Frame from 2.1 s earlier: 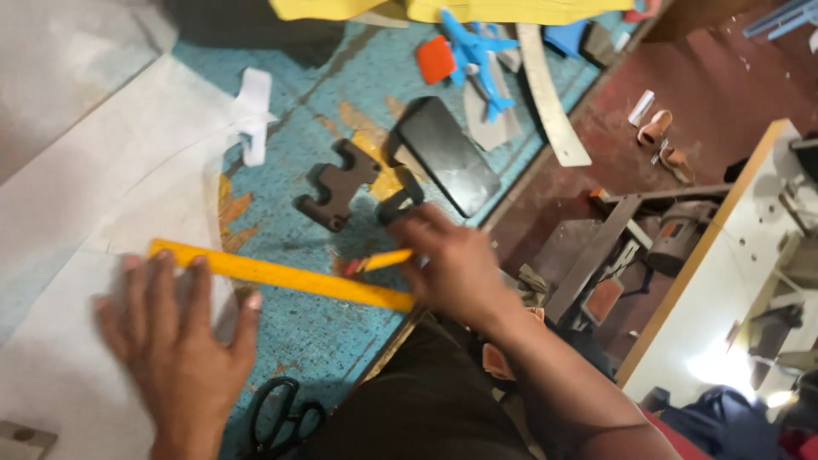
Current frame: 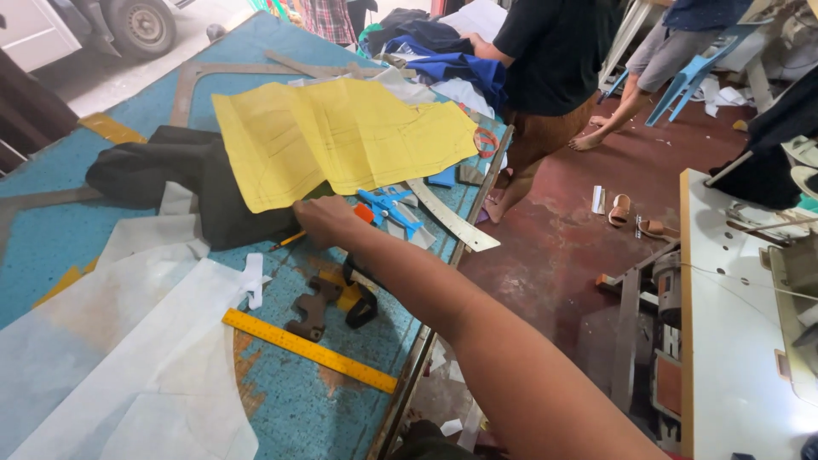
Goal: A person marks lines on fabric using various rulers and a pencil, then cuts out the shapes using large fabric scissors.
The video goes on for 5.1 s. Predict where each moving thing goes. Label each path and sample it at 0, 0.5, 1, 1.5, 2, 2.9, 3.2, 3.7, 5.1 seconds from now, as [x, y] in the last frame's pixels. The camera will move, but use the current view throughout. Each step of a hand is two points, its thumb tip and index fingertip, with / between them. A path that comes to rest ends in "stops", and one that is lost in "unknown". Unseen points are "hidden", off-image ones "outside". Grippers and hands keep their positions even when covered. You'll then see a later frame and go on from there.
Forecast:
yellow straight ruler: [309, 350] [309, 350] [309, 350] [309, 350] [309, 350] [309, 350] [309, 350] [300, 337] outside
yellow pencil: [293, 238] [273, 173] [242, 262] [206, 368] [215, 413] [211, 410] [215, 395] [344, 384] outside
white French curve ruler: hidden hidden [297, 256] outside outside outside [159, 446] [166, 415] [166, 415]
yellow fabric piece: [339, 134] [336, 147] [162, 338] [162, 338] [162, 338] [162, 338] [162, 338] hidden hidden
right hand: [315, 235]/[311, 221] [304, 173]/[307, 166] [346, 220]/[346, 215] [212, 380]/[181, 374] [209, 411]/[180, 409] [214, 400]/[173, 404] [214, 392]/[183, 388] [337, 394]/[324, 360] outside

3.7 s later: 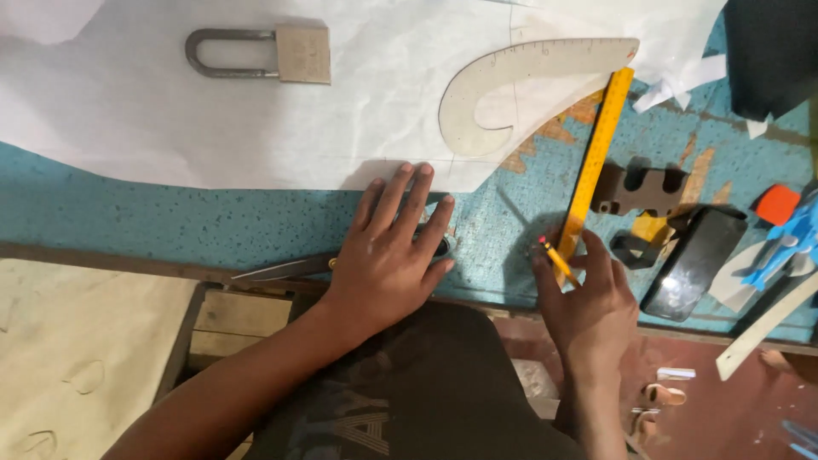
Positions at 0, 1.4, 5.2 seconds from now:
yellow straight ruler: [592, 176] [375, 124] hidden
yellow pencil: [561, 264] [425, 246] [429, 245]
left hand: [453, 257]/[449, 201] [348, 142]/[376, 155] unknown
right hand: [544, 256]/[585, 231] [433, 226]/[434, 193] [427, 228]/[431, 192]

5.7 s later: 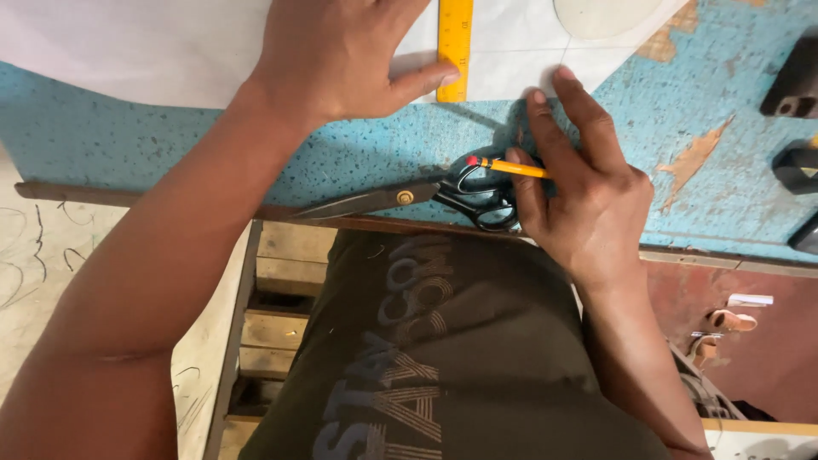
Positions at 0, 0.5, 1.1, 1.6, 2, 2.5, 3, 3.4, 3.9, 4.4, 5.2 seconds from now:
yellow straight ruler: hidden [458, 21] outside outside outside [662, 77] [715, 58] [764, 34] stops
yellow pencil: [521, 169] [609, 207] outside outside [540, 118] [679, 226] [665, 195] [692, 128] outside outside outside
white French curve ruler: [601, 15] [601, 15] [601, 15] [601, 15] [601, 15] outside outside outside outside outside outside
right hand: [518, 150]/[527, 97] [586, 168]/[559, 138] outside [777, 289]/[733, 257] [542, 115]/[581, 74] [660, 215]/[678, 226] [664, 184]/[699, 151] [689, 83]/[722, 46] outside outside outside

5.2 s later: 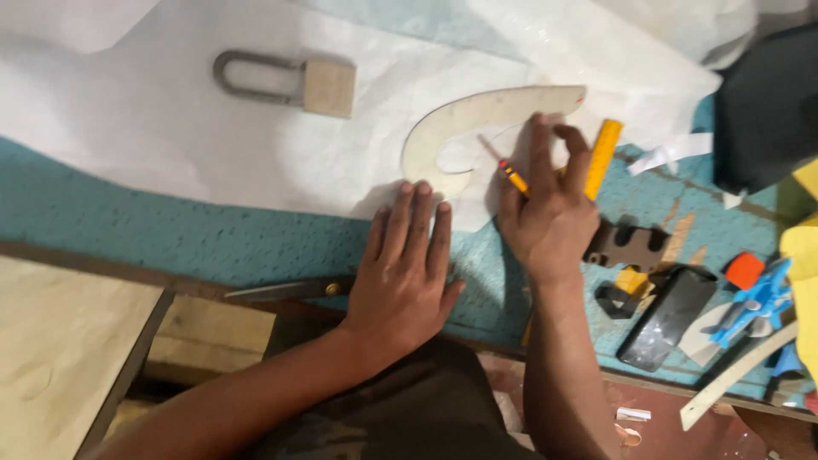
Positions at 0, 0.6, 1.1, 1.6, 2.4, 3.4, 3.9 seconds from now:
yellow pencil: [519, 183] [518, 183] [540, 178] [664, 65] [456, 63] [776, 164] [634, 293]
white French curve ruler: [467, 111] [471, 111] [468, 111] [472, 109] [452, 120] [487, 112] [474, 111]
left hand: [464, 284]/[448, 206] [482, 267]/[456, 186] [511, 222]/[468, 133] [534, 220]/[463, 130] [530, 217]/[471, 128] [535, 223]/[466, 142] [442, 134]/[454, 96]
right hand: [501, 169]/[536, 116] [507, 165]/[537, 113] [511, 172]/[539, 117] [696, 38]/[651, 64] [418, 49]/[426, 85] [816, 138]/outside [616, 337]/[675, 311]

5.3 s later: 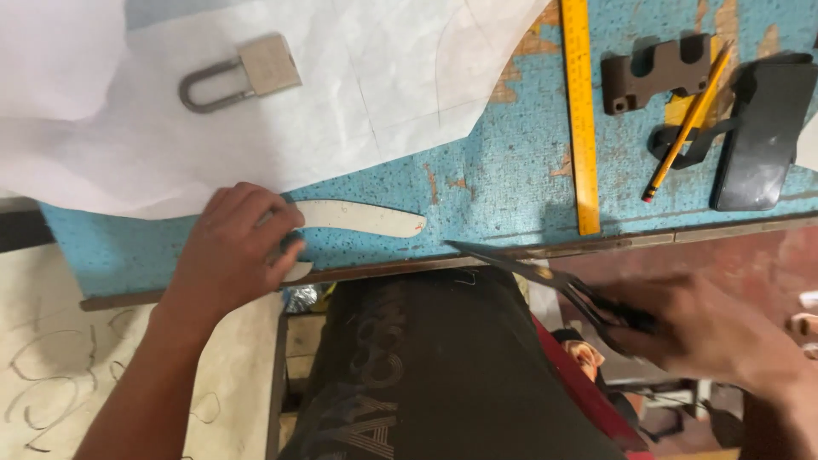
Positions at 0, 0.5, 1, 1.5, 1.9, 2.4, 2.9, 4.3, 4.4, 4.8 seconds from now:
large black fabric scissors: [556, 281] [498, 234] [484, 204] [481, 196] [488, 195] [485, 196] [481, 195] [447, 188] [444, 184] [433, 178]
white pattern fabric sheet: [268, 115] [268, 115] [268, 115] [268, 115] [268, 115] [268, 115] [268, 115] [289, 105] [289, 104] [280, 104]
left hand: [296, 239]/[292, 225] [433, 103]/[439, 36] [438, 106]/[438, 45] [436, 103]/[439, 35] [440, 96]/[443, 32] [436, 94]/[443, 26] [435, 85]/[445, 22] stops
right hand: [605, 329]/[585, 292] [528, 298]/[527, 288] [506, 271]/[507, 259] [513, 263]/[514, 256] [511, 266]/[513, 258] [499, 266]/[503, 259] [491, 264]/[494, 262] [435, 250]/[442, 254] [431, 245]/[438, 252] [415, 234]/[422, 241]

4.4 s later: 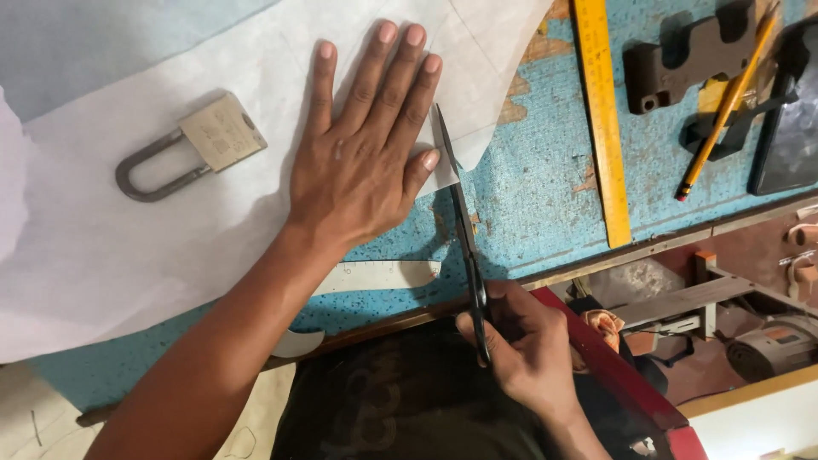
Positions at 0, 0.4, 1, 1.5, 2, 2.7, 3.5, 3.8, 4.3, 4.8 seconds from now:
large black fabric scissors: [467, 243] [455, 241] [444, 233] [433, 231] [413, 231] [379, 227] [351, 211] [357, 185] [370, 124] [507, 153]
white pattern fabric sheet: [266, 176] [258, 179] [272, 185] [277, 172] [273, 169] [283, 158] [286, 159] [285, 165] [283, 167] [257, 156]
left hand: [446, 151]/[437, 55] [441, 147]/[434, 54] [386, 57]/[401, 66] [375, 42]/[398, 54] [378, 35]/[425, 28] [400, 61]/[440, 12] [396, 42]/[439, 12] [400, 44]/[441, 11] [391, 48]/[434, 18] [402, 54]/[426, 20]
right hand: [463, 315]/[469, 312] [445, 308]/[450, 308] [431, 305]/[433, 303] [415, 297]/[421, 305] [386, 283]/[392, 292] [348, 252]/[348, 266] [322, 219]/[318, 242] [318, 210]/[318, 227] [326, 161]/[321, 194] [522, 216]/[512, 237]

